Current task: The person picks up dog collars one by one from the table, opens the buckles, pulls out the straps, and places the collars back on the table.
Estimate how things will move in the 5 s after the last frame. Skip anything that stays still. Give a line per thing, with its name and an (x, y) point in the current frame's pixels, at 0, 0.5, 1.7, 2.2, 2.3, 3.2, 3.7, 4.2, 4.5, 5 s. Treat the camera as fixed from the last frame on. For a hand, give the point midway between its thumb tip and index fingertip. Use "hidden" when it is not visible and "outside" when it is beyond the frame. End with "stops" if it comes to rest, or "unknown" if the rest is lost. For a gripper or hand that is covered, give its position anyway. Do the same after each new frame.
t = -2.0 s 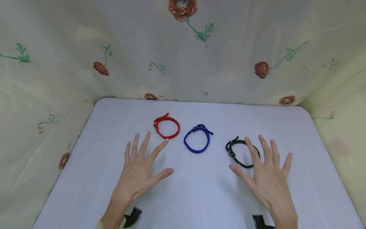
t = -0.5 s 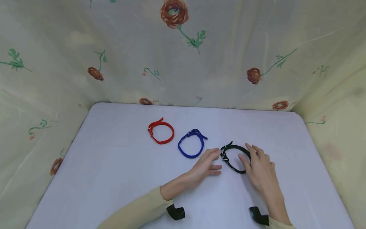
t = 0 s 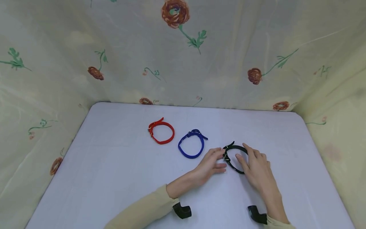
black dog collar: (238, 158) (236, 163) (210, 175) (191, 175) (189, 177) (191, 183) (193, 181) (195, 180) (195, 180) (192, 179)
left hand: (226, 147) (224, 147) (197, 161) (189, 160) (188, 161) (194, 170) (193, 165) stops
right hand: (244, 147) (246, 148) (223, 156) (204, 164) (203, 165) (193, 170) (194, 167) (198, 166) (196, 167) (194, 168)

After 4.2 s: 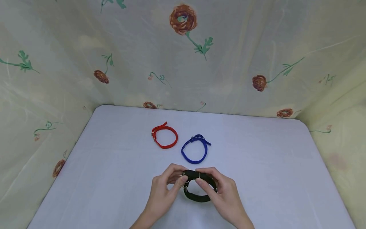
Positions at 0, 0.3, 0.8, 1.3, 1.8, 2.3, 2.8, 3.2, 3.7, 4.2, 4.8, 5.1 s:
black dog collar: (200, 186) (199, 186) (196, 184) (199, 185) (195, 186) (196, 186) (199, 190) (199, 187) (193, 185) stops
left hand: (195, 169) (197, 170) (196, 171) (192, 169) (197, 173) (196, 172) (194, 172) (198, 174) (195, 173) (199, 177) stops

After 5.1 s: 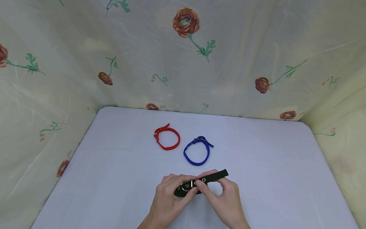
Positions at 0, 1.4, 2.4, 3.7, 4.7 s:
black dog collar: (194, 184) (194, 194) (196, 197) (197, 196) (194, 199)
left hand: (204, 179) (202, 179) (197, 174) (198, 179) (199, 179)
right hand: (203, 173) (200, 182) (201, 179) (209, 172) (203, 175)

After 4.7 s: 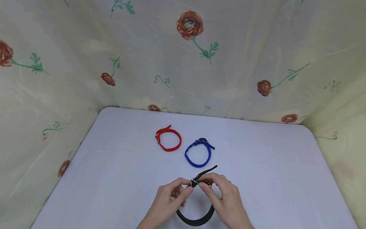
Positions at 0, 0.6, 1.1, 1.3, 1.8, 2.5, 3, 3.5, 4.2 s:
black dog collar: (196, 201) (199, 198) (197, 201) (197, 201) (199, 199) (198, 201) (199, 204) (200, 205) (200, 194)
left hand: (200, 181) (199, 181) (199, 181) (200, 181) (197, 181) (198, 181) (194, 180) (181, 173) (158, 161)
right hand: (205, 176) (213, 170) (207, 175) (205, 177) (211, 172) (206, 177) (217, 170) (231, 165) (250, 159)

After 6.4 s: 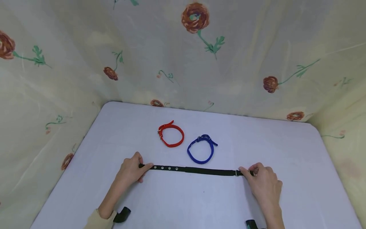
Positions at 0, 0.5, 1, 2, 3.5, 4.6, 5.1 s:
blue dog collar: (201, 149) (201, 149) (201, 149) (201, 149) (197, 156) (190, 178) (191, 179)
left hand: (157, 162) (152, 161) (159, 156) (193, 144) (194, 149) (191, 167) (192, 167)
right hand: (248, 167) (249, 167) (250, 164) (221, 145) (212, 150) (203, 170) (201, 170)

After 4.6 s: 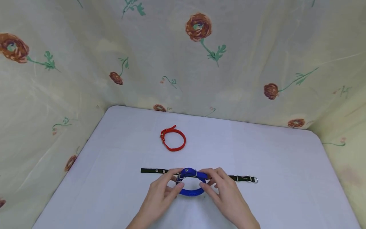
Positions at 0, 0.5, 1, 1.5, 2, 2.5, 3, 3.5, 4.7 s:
blue dog collar: (191, 182) (192, 182) (196, 184) (199, 183) (199, 184) (201, 186) (198, 186) (198, 187) (203, 187)

